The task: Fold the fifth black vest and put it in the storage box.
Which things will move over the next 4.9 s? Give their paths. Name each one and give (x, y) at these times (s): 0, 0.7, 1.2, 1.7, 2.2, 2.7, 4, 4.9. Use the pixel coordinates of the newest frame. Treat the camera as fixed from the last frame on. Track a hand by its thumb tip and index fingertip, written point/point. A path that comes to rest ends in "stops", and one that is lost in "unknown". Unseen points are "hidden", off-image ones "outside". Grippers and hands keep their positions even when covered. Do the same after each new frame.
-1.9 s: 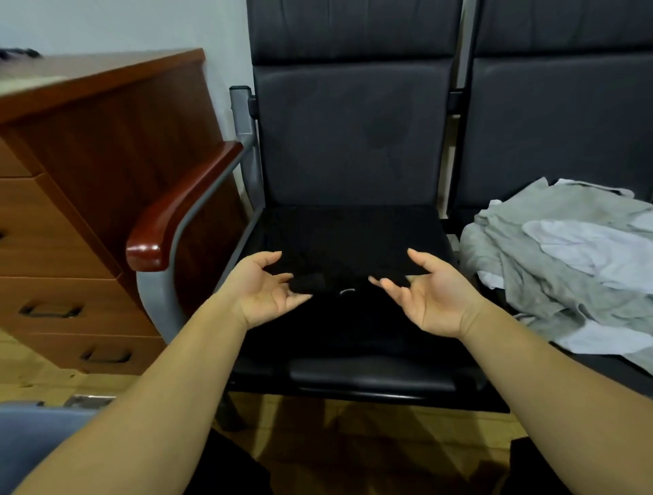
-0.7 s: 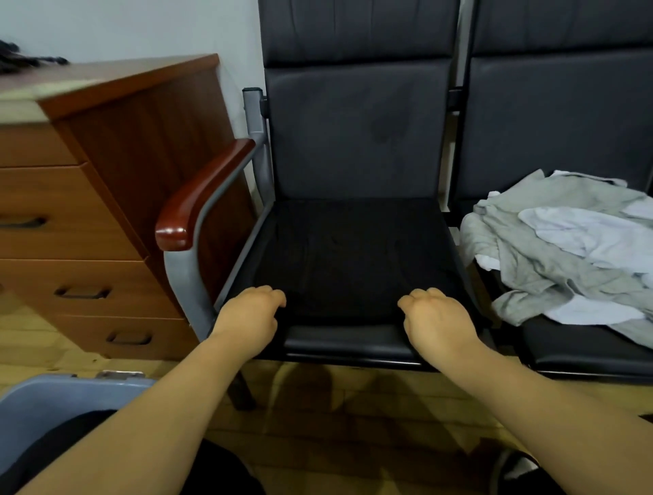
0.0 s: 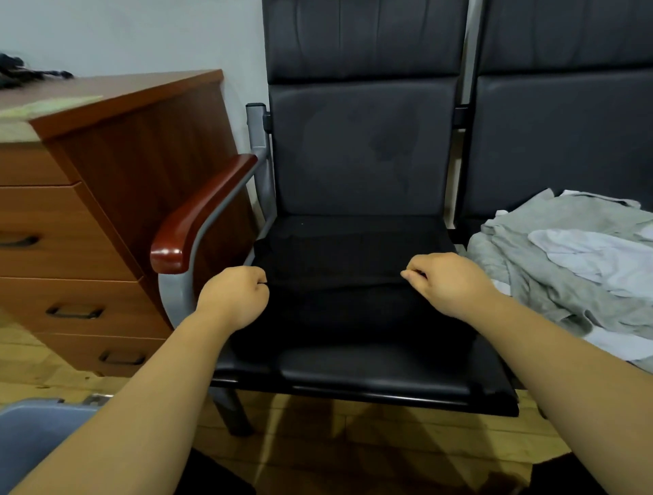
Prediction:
black vest: (347, 286) (349, 279) (353, 285) (349, 297) (351, 276) (350, 274) (372, 304) (366, 323)
left hand: (255, 288)/(256, 299) (313, 297)/(307, 277) (275, 319)/(300, 292) (260, 281)/(271, 285) (266, 249)/(275, 245) (313, 257)/(311, 251) (338, 361)/(360, 348) (326, 298)/(335, 295)
right hand: (404, 269)/(413, 280) (386, 295)/(384, 281) (418, 309)/(403, 296) (434, 278)/(440, 289) (413, 249)/(413, 250) (391, 257)/(396, 253) (380, 409)/(373, 339) (389, 315)/(380, 313)

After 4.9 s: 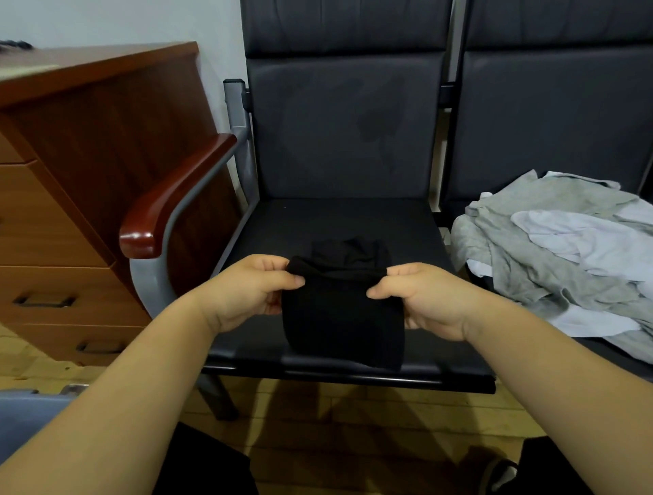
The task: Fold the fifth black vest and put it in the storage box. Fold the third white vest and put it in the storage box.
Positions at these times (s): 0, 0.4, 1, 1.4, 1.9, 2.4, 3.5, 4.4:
black vest: (344, 304) (349, 274) (349, 275) (317, 277) (6, 342) outside outside hidden
left hand: (304, 281)/(314, 278) (318, 230)/(320, 238) (331, 269)/(306, 287) (286, 270)/(283, 266) (8, 307)/(21, 300) outside (87, 409)/(67, 373) (506, 261)/(497, 233)
right hand: (369, 296)/(360, 295) (373, 235)/(377, 238) (345, 247)/(372, 227) (334, 243)/(342, 240) (93, 283)/(103, 264) outside (87, 408)/(92, 371) (540, 269)/(536, 241)

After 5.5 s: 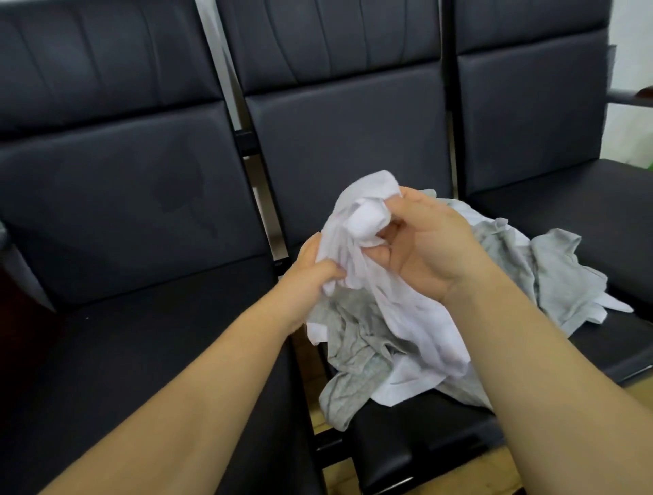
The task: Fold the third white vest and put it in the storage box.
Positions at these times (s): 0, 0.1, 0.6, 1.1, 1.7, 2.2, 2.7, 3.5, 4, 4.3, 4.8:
white vest: (386, 280) (366, 283) (48, 439) (71, 492) (82, 463) (106, 455) outside hidden hidden hidden hidden
left hand: (349, 277)/(348, 233) (326, 265)/(339, 246) (17, 382)/(43, 370) (24, 458)/(37, 423) (115, 408)/(105, 424) (145, 378)/(141, 400) outside outside outside outside outside
right hand: (376, 206)/(363, 201) (362, 205)/(350, 199) (163, 297)/(154, 292) (164, 445)/(184, 434) (179, 376)/(184, 374) (253, 397)/(264, 397) (67, 233)/(64, 238) outside outside outside outside

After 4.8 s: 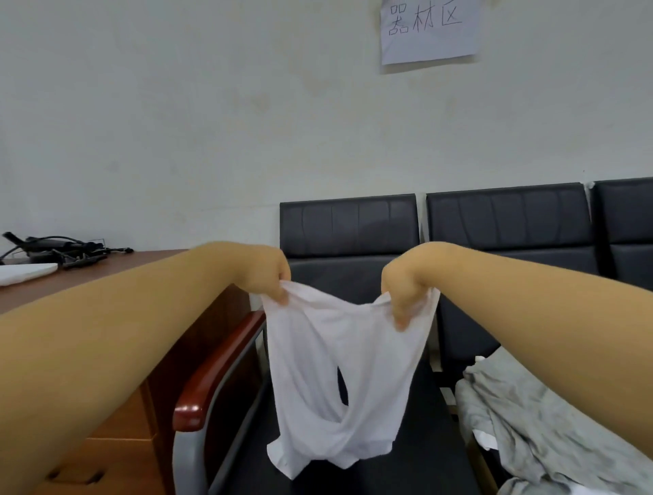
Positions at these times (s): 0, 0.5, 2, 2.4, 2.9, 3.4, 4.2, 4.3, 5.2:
white vest: (339, 373) (326, 329) (338, 346) (347, 340) (351, 331) (338, 363) (324, 297) (322, 286) (348, 411)
left hand: (282, 298)/(273, 296) (260, 226)/(259, 237) (296, 243)/(301, 242) (311, 218)/(312, 225) (299, 236)/(301, 230) (294, 300)/(303, 291) (290, 243)/(283, 239) (291, 243)/(285, 239) (326, 423)/(323, 431)
right hand: (396, 330)/(393, 316) (373, 218)/(368, 221) (373, 252)/(369, 256) (373, 300)/(364, 286) (355, 273)/(345, 257) (367, 288)/(356, 279) (351, 236)/(365, 224) (356, 237)/(367, 227) (371, 462)/(387, 457)

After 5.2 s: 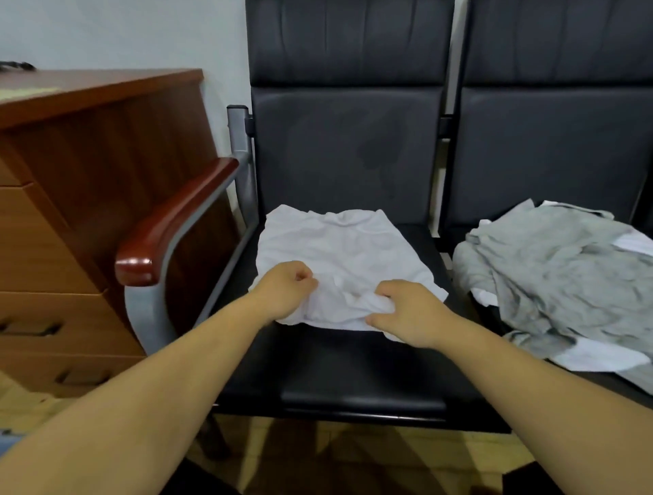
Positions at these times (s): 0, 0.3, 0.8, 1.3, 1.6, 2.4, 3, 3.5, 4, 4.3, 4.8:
white vest: (342, 267) (348, 334) (349, 342) (348, 329) (348, 334) (340, 335) (341, 324) (352, 319) (348, 316) (345, 313) (343, 306)
left hand: (314, 280)/(310, 288) (296, 403)/(295, 386) (290, 332)/(293, 325) (251, 326)/(245, 330) (261, 353)/(265, 345) (201, 356)/(188, 367) (268, 311)/(267, 309) (311, 246)/(298, 236) (312, 235)/(299, 234) (277, 223)/(278, 225) (279, 202)/(280, 208)
right hand: (366, 317)/(386, 313) (419, 432)/(398, 418) (385, 345)/(395, 349) (306, 330)/(308, 299) (298, 334)/(302, 306) (298, 332)/(302, 304) (318, 305)/(317, 299) (377, 229)/(381, 233) (411, 219)/(410, 214) (400, 214)/(397, 207) (387, 217)/(383, 220)

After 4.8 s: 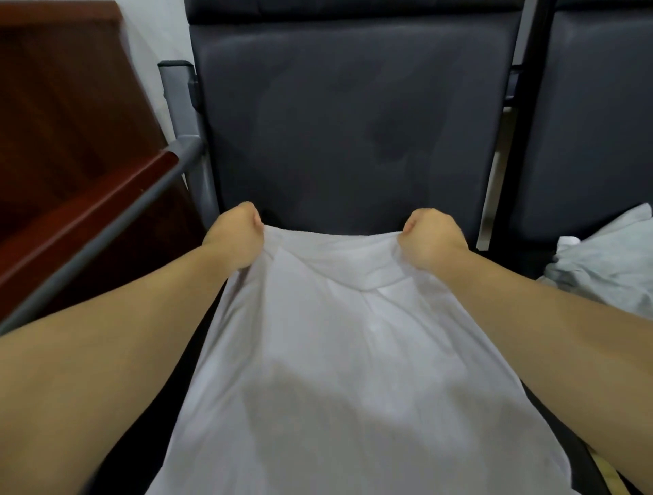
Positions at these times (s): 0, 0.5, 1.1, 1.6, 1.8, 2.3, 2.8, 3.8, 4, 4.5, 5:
white vest: (352, 388) (351, 410) outside outside outside outside (357, 430) outside outside (344, 420) (339, 439)
left hand: (249, 218)/(251, 227) (283, 270)/(271, 241) outside outside outside outside (245, 420)/(241, 374) outside outside (229, 391)/(235, 367) outside/(274, 461)
right hand: (418, 239)/(411, 242) (395, 264)/(398, 238) outside outside outside outside (454, 410)/(439, 373) outside outside (456, 383)/(433, 377) outside/(417, 463)

